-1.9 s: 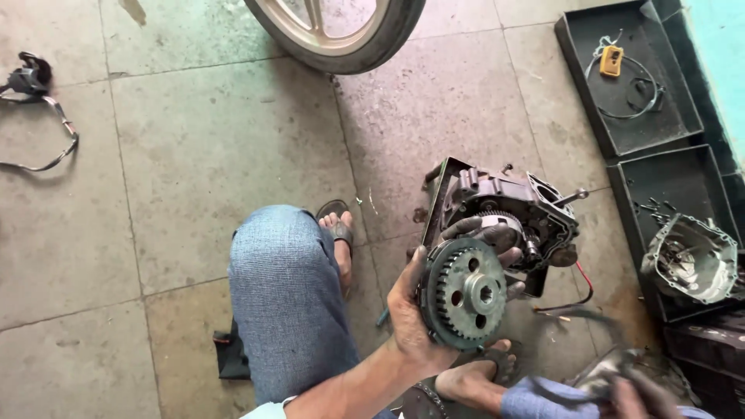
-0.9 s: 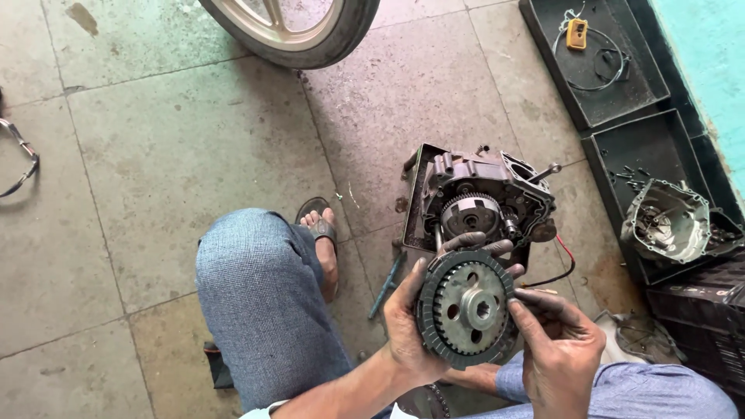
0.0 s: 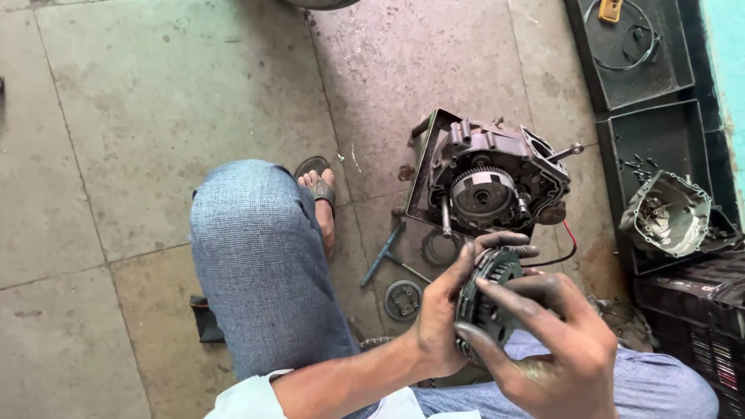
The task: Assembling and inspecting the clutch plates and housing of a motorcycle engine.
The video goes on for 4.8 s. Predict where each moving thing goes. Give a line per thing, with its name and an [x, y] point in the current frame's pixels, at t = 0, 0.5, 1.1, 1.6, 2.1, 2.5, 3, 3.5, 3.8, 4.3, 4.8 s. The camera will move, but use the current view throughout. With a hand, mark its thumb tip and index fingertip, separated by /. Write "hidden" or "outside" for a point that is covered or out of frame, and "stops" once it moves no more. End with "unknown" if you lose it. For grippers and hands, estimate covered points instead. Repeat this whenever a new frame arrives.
toothed clutch hub with plate stack: [487, 300] [483, 300] [478, 297] [430, 237] [424, 229] [431, 270] [470, 286] [477, 286] [473, 287] [465, 271] [474, 299]
dark clutch friction ring: [489, 300] [485, 300] [480, 297] [430, 237] [424, 229] [431, 270] hidden hidden hidden hidden hidden
smooth steel clutch ring: [441, 248] [441, 248] [441, 248] hidden hidden hidden [467, 293] [471, 289] [469, 289] [464, 273] [473, 302]
dark clutch friction ring: [441, 248] [441, 248] [441, 248] hidden hidden hidden [471, 296] [601, 328] hidden hidden hidden
left hand: [462, 238]/[516, 238] [462, 243]/[510, 236] [459, 240]/[511, 235] [352, 196]/[435, 176] [352, 186]/[428, 154] [369, 223]/[434, 195] [423, 229]/[487, 208] [433, 248]/[494, 220] [431, 261]/[475, 235] [410, 223]/[476, 201] [453, 235]/[507, 224]
right hand: [467, 330]/[486, 279] [465, 324]/[473, 293] [454, 323]/[454, 296] [441, 299]/[446, 270] [434, 284]/[434, 269] [463, 300]/[461, 293] [505, 343]/[497, 316] [593, 402]/[601, 390] [510, 315]/[508, 306] [485, 263]/[481, 256] [468, 370]/[476, 237]

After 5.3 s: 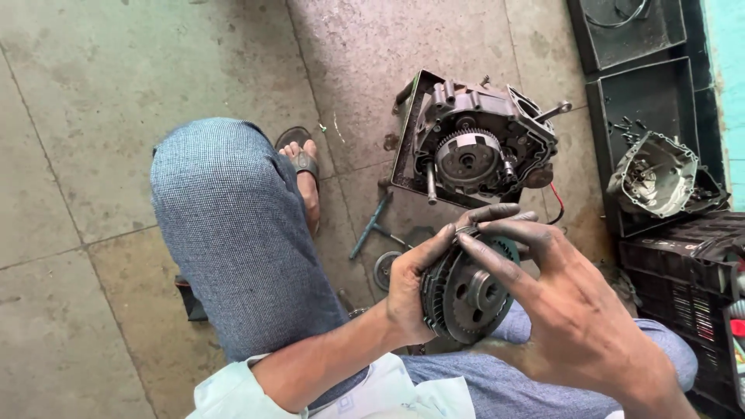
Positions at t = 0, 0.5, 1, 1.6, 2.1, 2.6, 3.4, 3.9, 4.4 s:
toothed clutch hub with plate stack: [468, 286] [465, 291] [464, 290] [416, 236] [412, 231] [471, 289] [462, 300] [470, 292] [454, 292]
smooth steel clutch ring: [470, 286] [467, 291] [464, 290] [415, 236] [412, 231] [471, 289] hidden hidden hidden
dark clutch friction ring: [421, 240] [421, 240] [421, 240] hidden hidden [456, 299] [460, 300] [468, 291] [460, 292]
left hand: [451, 218]/[511, 204] [453, 226]/[509, 213] [446, 224]/[495, 223] [360, 206]/[442, 148] [355, 200]/[422, 148] [426, 255]/[493, 192] [438, 278]/[508, 217] [430, 251]/[488, 222] [439, 237]/[488, 225]
right hand: [472, 350]/[463, 238] [477, 349]/[457, 256] [467, 341]/[459, 247] [453, 282]/[451, 265] [444, 268]/[441, 255] [510, 333]/[507, 307] [499, 315]/[509, 305] [482, 368]/[522, 333] [431, 356]/[436, 278]

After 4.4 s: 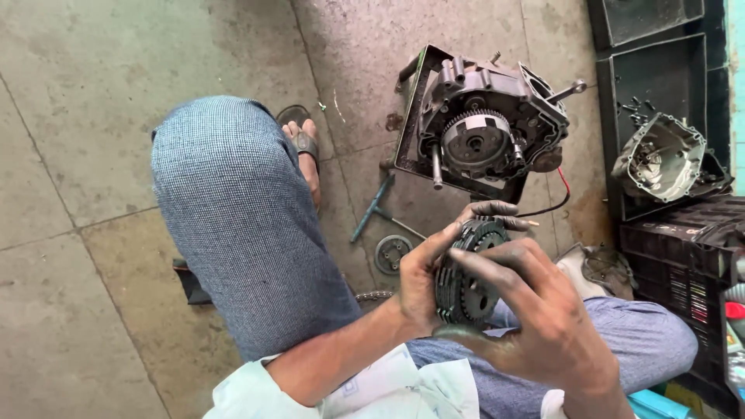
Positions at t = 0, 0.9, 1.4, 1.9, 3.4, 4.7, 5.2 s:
toothed clutch hub with plate stack: [470, 275] [474, 271] [471, 263] [470, 261] [486, 295] [477, 254] [450, 242]
dark clutch friction ring: [475, 275] [479, 271] [476, 263] [477, 260] [486, 300] hidden [437, 243]
left hand: [454, 219]/[503, 207] [455, 219]/[502, 204] [453, 207]/[503, 204] [454, 209]/[504, 200] [479, 261]/[544, 224] [443, 238]/[437, 216] [427, 236]/[432, 217]
right hand: [446, 338]/[454, 260] [453, 308]/[458, 259] [456, 283]/[455, 257] [458, 324]/[440, 303] [508, 251]/[533, 246] [503, 297]/[511, 281] [459, 289]/[462, 270]

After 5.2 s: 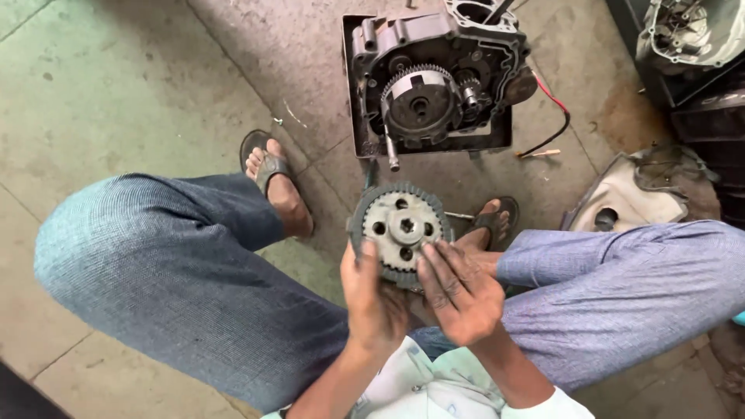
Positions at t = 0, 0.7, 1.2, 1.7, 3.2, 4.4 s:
toothed clutch hub with plate stack: [402, 234] [368, 236] [374, 241] [409, 261] [454, 258] [485, 276]
dark clutch friction ring: [402, 234] [368, 236] [374, 241] [411, 260] hidden hidden
round silver clutch pressure plate: hidden hidden [450, 233] [449, 270] [461, 277] hidden
left hand: [366, 241]/[379, 214] [327, 249]/[340, 233] [328, 255]/[345, 240] [380, 258]/[400, 244] [438, 285]/[431, 251] [478, 314]/[512, 294]
right hand: [431, 276]/[423, 258] [421, 267]/[401, 249] [433, 255]/[440, 213] [432, 325]/[475, 277] [504, 273]/[508, 245] [515, 268]/[495, 244]

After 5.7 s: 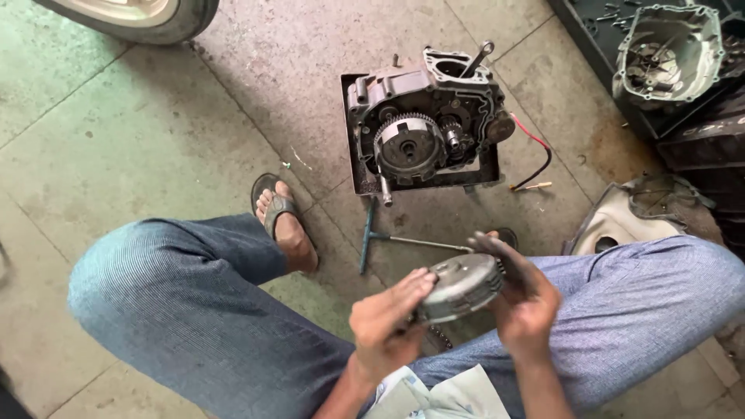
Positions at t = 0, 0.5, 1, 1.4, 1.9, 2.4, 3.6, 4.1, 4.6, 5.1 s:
toothed clutch hub with plate stack: [459, 293] [454, 299] [445, 294] [440, 291] [437, 290] [439, 295] [434, 292] [433, 289] [419, 273] [447, 294]
round silver clutch pressure plate: [456, 279] [452, 287] [441, 281] [438, 279] [434, 278] [434, 284] [429, 281] [429, 277] hidden hidden
left hand: [426, 316]/[426, 284] [426, 318]/[436, 307] [417, 315]/[427, 304] [420, 315]/[426, 300] [417, 315]/[422, 300] [411, 317]/[420, 303] [422, 324]/[416, 299] [420, 318]/[420, 295] [398, 287]/[382, 261] [410, 333]/[395, 282]
right hand: [479, 290]/[487, 251] [495, 301]/[508, 279] [492, 289]/[499, 273] [453, 315]/[476, 295] [460, 309]/[469, 299] [448, 326]/[495, 297] [440, 310]/[460, 295] [446, 302]/[462, 298] [467, 291]/[501, 249] [483, 264]/[473, 240]

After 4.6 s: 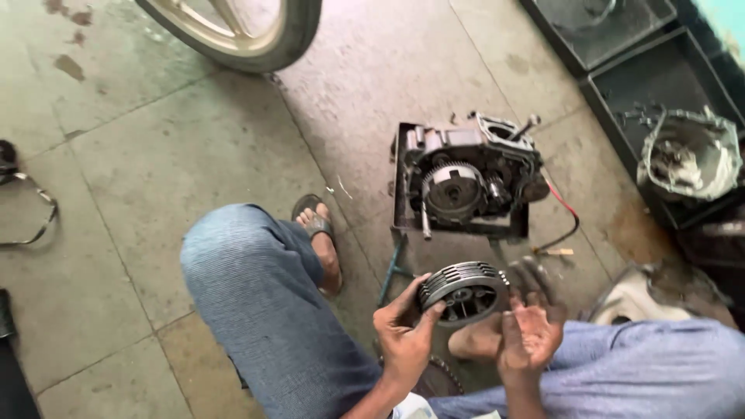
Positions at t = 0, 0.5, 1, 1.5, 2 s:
toothed clutch hub with plate stack: [463, 293] [490, 316] [471, 324] [473, 305] [476, 299]
left hand: [441, 303]/[429, 276] [460, 341]/[451, 291] [449, 343]/[453, 312] [442, 331]/[422, 258] [454, 340]/[455, 311]
right hand: [512, 316]/[549, 283] [522, 298]/[513, 274] [503, 302]/[490, 279] [504, 288]/[499, 268] [501, 284]/[493, 268]

